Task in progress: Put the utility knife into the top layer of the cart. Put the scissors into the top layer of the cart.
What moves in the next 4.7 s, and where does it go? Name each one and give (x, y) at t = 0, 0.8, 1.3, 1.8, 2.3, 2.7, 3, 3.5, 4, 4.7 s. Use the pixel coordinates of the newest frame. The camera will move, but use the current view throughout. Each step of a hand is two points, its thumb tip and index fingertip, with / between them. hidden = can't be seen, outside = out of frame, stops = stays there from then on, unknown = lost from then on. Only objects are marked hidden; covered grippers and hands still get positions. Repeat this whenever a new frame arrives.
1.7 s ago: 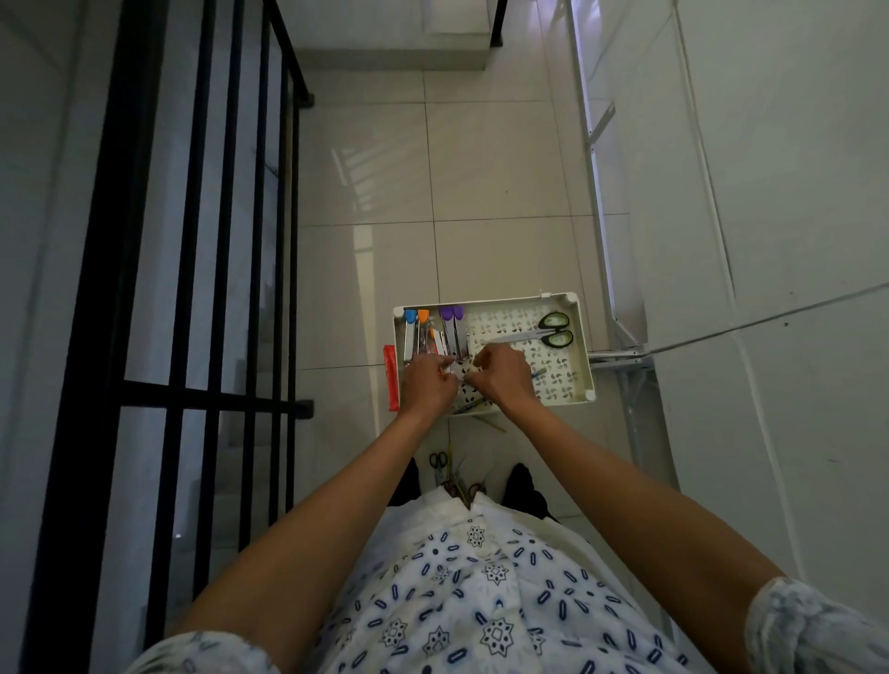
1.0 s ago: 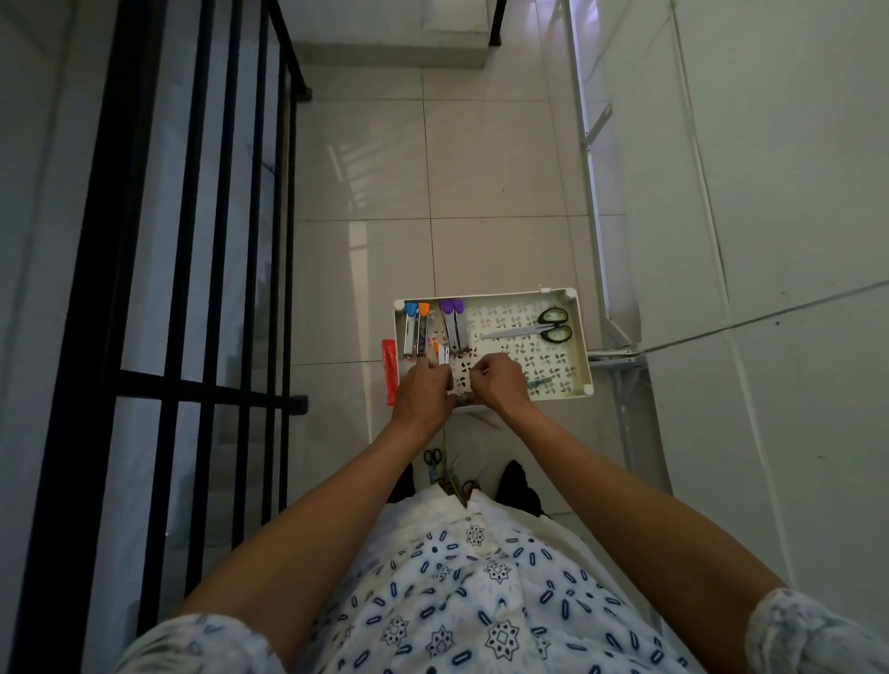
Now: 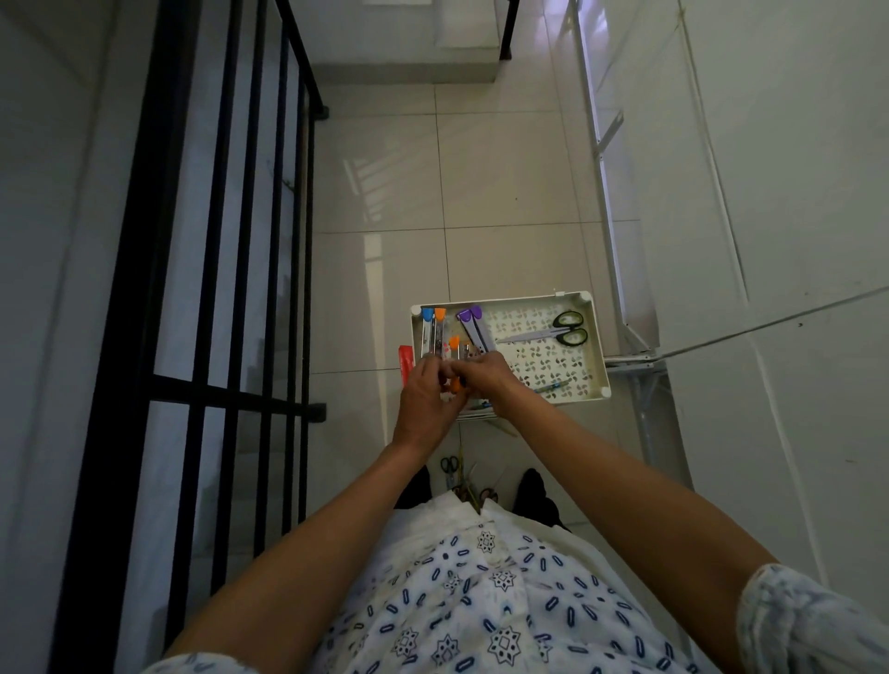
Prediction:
orange-capped utility knife: (453, 375) (446, 341) (454, 340) (454, 340) (454, 340) (454, 340) (454, 340) (454, 340) (454, 340) hidden
orange-capped utility knife: (456, 349) (452, 324) (452, 321) (452, 321) (452, 321) (452, 321) (452, 321) (452, 321) hidden hidden
left hand: (468, 391)/(454, 378) (441, 362)/(438, 346) (444, 354)/(435, 340) (452, 367)/(440, 347) (444, 395)/(441, 379) (471, 434)/(475, 427) (501, 467)/(503, 463) (551, 551)/(550, 543) (486, 591)/(489, 587) (455, 531)/(456, 529)
right hand: (448, 362)/(451, 375) (462, 330)/(457, 336) (471, 357)/(472, 344) (474, 354)/(479, 341) (486, 378)/(497, 357) (495, 415)/(500, 399) (522, 451)/(520, 438) (589, 531)/(582, 519) (534, 577)/(533, 568) (491, 516)/(488, 512)

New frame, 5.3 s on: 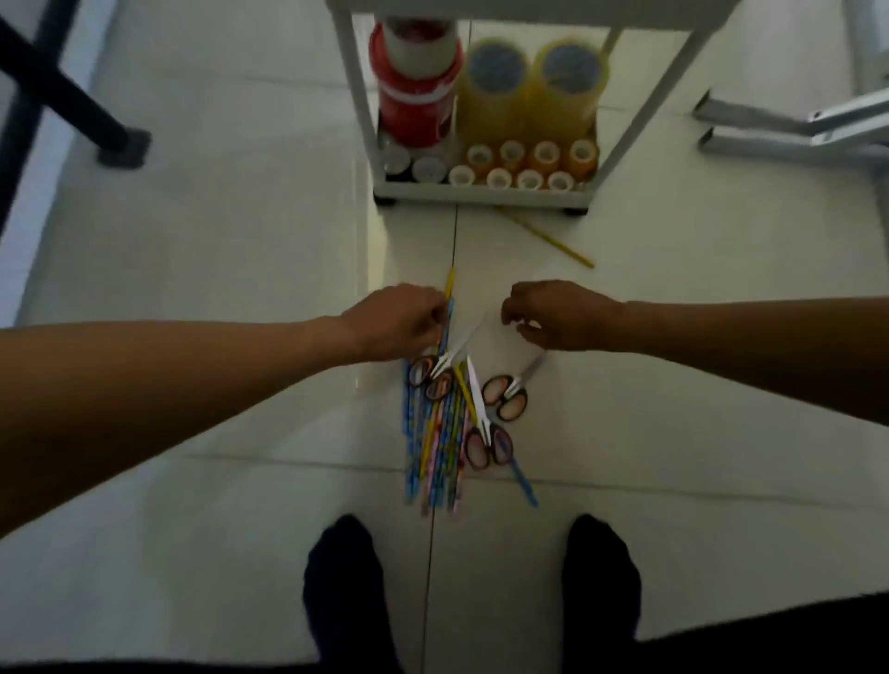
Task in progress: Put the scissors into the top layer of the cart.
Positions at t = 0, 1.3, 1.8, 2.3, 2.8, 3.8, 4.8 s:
orange-and-black scissors: (443, 366) (448, 363) (410, 321) (392, 294) (402, 301) (437, 331) (451, 286)
blue-and-black scissors: (418, 313) (418, 313) (418, 313) (422, 307) (422, 313) (471, 296) (511, 258)
pink-and-black scissors: (485, 429) (485, 429) (485, 429) (502, 436) (484, 372) (486, 279) (522, 248)
left hand: (436, 329)/(436, 324) (457, 371)/(434, 358) (420, 324)/(403, 309) (436, 317)/(388, 295) (423, 332)/(404, 320) (433, 286)/(459, 306) (443, 286)/(440, 275)
right hand: (525, 327)/(510, 319) (515, 323)/(505, 315) (524, 402)/(479, 401) (510, 408)/(481, 412) (507, 381)/(493, 361) (489, 300)/(487, 304) (523, 258)/(508, 257)

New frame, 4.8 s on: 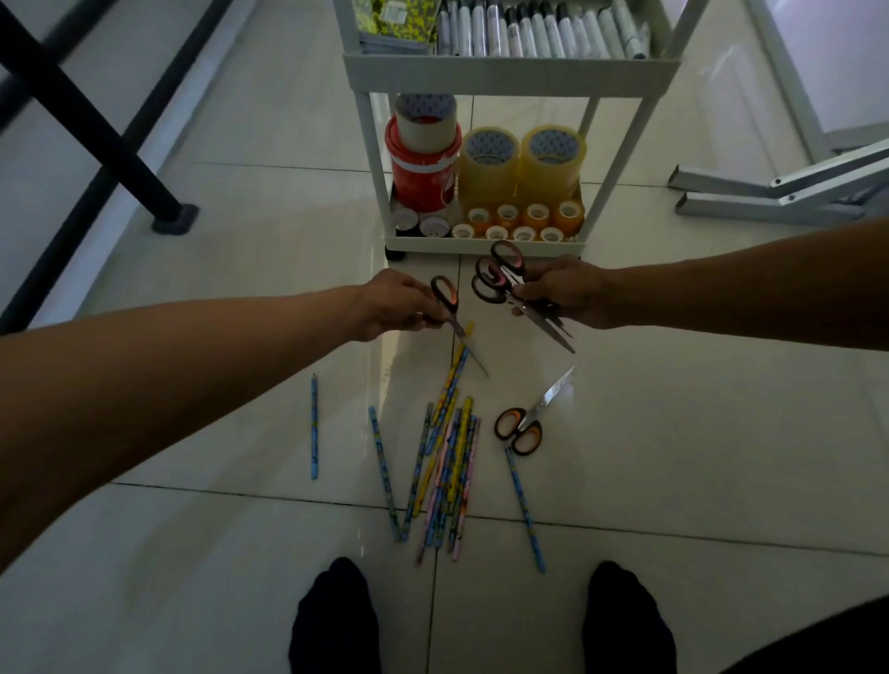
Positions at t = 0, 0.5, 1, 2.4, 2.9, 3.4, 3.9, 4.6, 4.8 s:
orange-and-black scissors: (453, 320) (495, 311) (459, 318) (473, 341) (492, 364) (473, 390) (478, 392) (514, 340) (497, 334)
blue-and-black scissors: (508, 295) (493, 307) (450, 311) (467, 337) (489, 362) (470, 387) (478, 388) (518, 338) (502, 332)
pink-and-black scissors: (518, 283) (503, 299) (471, 312) (479, 339) (495, 367) (476, 394) (477, 400) (511, 347) (494, 340)
orange-and-black scissors: (528, 420) (528, 420) (525, 421) (480, 328) (496, 361) (480, 391) (480, 391) (516, 340) (500, 328)
left hand: (446, 318)/(443, 310) (505, 286)/(501, 295) (481, 324)/(481, 324) (507, 364)/(511, 339) (521, 395)/(530, 377) (473, 426)/(480, 416) (455, 411)/(472, 389) (480, 305)/(460, 323) (487, 322)/(485, 349)
right hand: (519, 292)/(506, 293) (495, 305)/(497, 316) (553, 430)/(512, 400) (487, 332)/(498, 294) (483, 327)/(506, 329) (503, 418)/(497, 407) (473, 419)/(471, 412) (503, 358)/(505, 361) (483, 353)/(482, 355)

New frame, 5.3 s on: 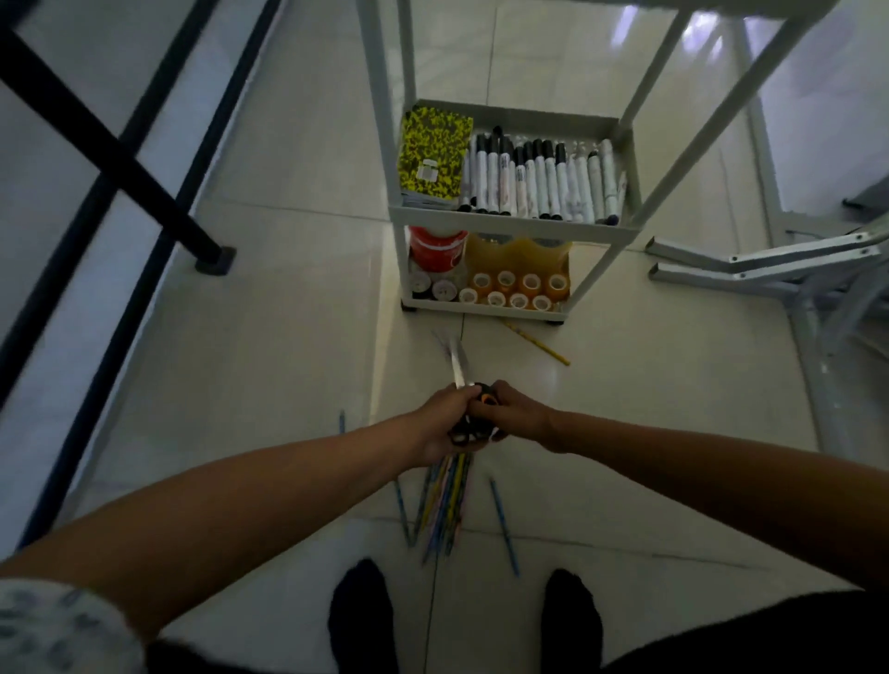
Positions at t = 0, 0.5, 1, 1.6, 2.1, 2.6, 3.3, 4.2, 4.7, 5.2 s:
orange-and-black scissors: (465, 400) (488, 397) hidden hidden hidden hidden hidden hidden hidden hidden
pink-and-black scissors: (465, 403) (498, 405) hidden hidden hidden hidden hidden hidden hidden hidden
orange-and-black scissors: (472, 397) (520, 389) hidden hidden hidden hidden hidden hidden hidden hidden
left hand: (479, 389)/(487, 397) (527, 370)/(547, 406) unknown
right hand: (462, 405)/(471, 416) (494, 420)/(511, 422) unknown

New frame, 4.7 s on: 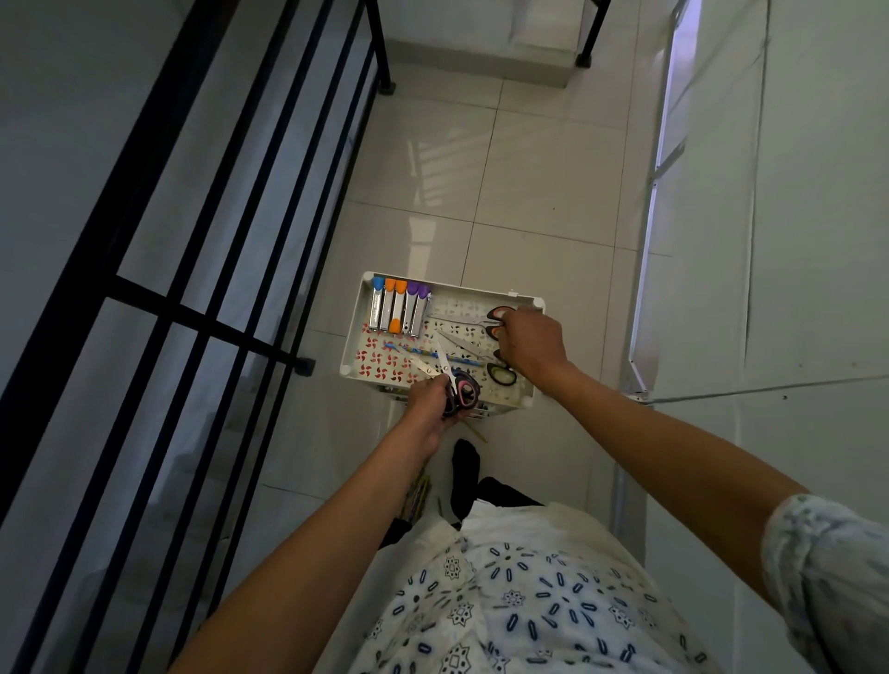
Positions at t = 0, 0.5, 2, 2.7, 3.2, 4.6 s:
orange-and-black scissors: (451, 385) (456, 385) (438, 347) (432, 340) (458, 353) (496, 352)
blue-and-black scissors: (447, 388) (451, 387) (437, 359) (430, 350) (454, 362) (469, 358)
pink-and-black scissors: (460, 384) (462, 382) (483, 335) (499, 324) (504, 322) (505, 316)
left hand: (448, 379)/(457, 380) (454, 376)/(460, 379) (437, 327)/(438, 342) (440, 335)/(434, 342) (463, 352)/(455, 353) (465, 346)/(470, 340)
right hand: (506, 329)/(496, 318) (512, 385)/(512, 348) (492, 319)/(493, 324) (514, 318)/(510, 318) (528, 318)/(536, 306) (504, 315)/(512, 320)

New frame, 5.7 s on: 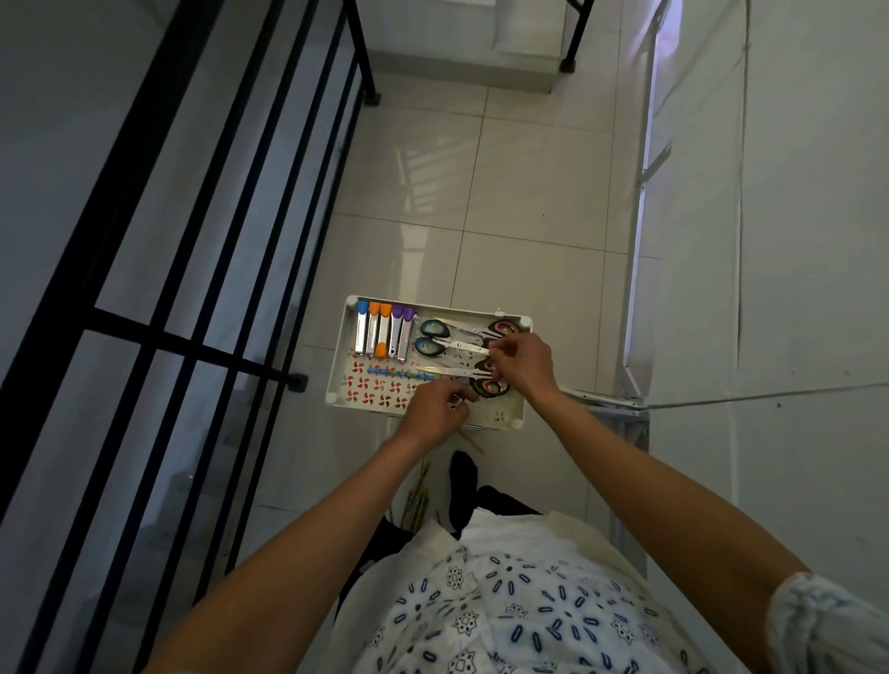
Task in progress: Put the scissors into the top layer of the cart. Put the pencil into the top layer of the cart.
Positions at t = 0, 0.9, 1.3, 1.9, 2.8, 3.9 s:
left hand: (463, 407)/(473, 399) (461, 405)/(462, 392) (414, 398)/(415, 373) (401, 416)/(391, 393) (320, 618)/(320, 586) (385, 539)/(383, 529)
right hand: (495, 351)/(492, 350) (484, 390)/(498, 356) (479, 384)/(491, 361) (477, 422)/(477, 409) (378, 606)/(386, 595) (425, 543)/(428, 538)

